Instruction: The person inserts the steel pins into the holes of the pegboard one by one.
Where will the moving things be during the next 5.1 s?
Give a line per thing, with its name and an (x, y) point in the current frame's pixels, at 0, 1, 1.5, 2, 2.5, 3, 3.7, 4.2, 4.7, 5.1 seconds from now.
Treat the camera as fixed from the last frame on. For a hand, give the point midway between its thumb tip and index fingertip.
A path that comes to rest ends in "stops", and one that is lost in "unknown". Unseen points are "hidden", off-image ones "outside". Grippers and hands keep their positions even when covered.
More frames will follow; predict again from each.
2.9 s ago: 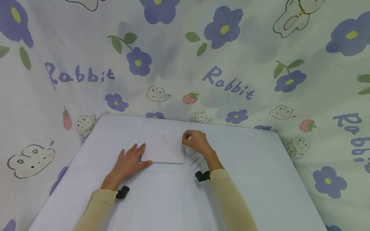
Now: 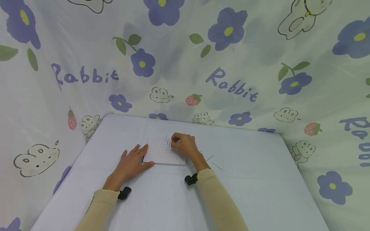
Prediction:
right hand: (166, 143) (170, 141) (201, 142) (212, 159) (211, 165) stops

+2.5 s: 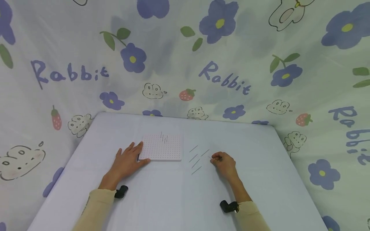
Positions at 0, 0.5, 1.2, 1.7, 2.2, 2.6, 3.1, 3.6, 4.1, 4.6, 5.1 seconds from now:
thin steel pin: (212, 159) (211, 159) (210, 159) (210, 159) (210, 159) (210, 159) (212, 157) (205, 148) (187, 140) (176, 137) (170, 139)
right hand: (206, 160) (206, 161) (206, 161) (206, 162) (207, 161) (207, 161) (208, 160) (200, 149) (182, 141) (170, 137) (164, 139)

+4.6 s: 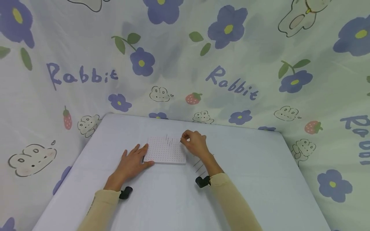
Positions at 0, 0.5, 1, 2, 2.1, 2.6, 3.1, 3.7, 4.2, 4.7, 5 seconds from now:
right hand: (175, 140) (170, 141) (168, 142) (168, 143) (169, 143) (187, 145) (200, 151) (206, 159) stops

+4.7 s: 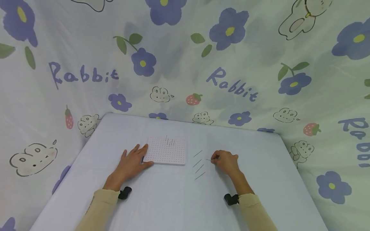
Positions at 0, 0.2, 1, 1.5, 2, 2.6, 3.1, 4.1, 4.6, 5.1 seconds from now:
thin steel pin: (209, 160) (209, 160) (209, 160) (209, 160) (210, 160) (208, 156) (194, 148) (177, 144) stops
right hand: (206, 162) (206, 162) (207, 163) (208, 162) (208, 162) (205, 159) (189, 151) (171, 144) stops

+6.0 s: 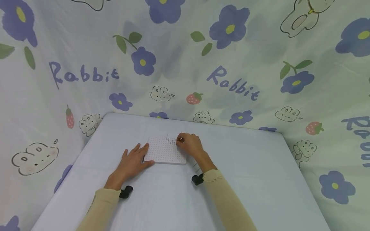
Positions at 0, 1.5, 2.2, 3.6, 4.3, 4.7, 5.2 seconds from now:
right hand: (171, 143) (192, 152) (192, 154) (194, 157) stops

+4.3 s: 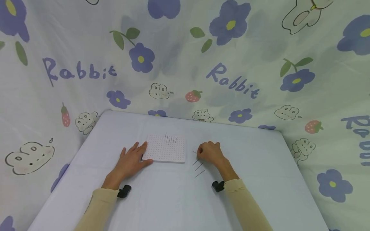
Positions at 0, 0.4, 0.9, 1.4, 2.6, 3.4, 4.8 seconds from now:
thin steel pin: (196, 152) (195, 152) (196, 152) (195, 148) (187, 142) (181, 140) (178, 140)
right hand: (194, 156) (193, 157) (193, 157) (192, 153) (183, 142) (175, 140) (172, 141)

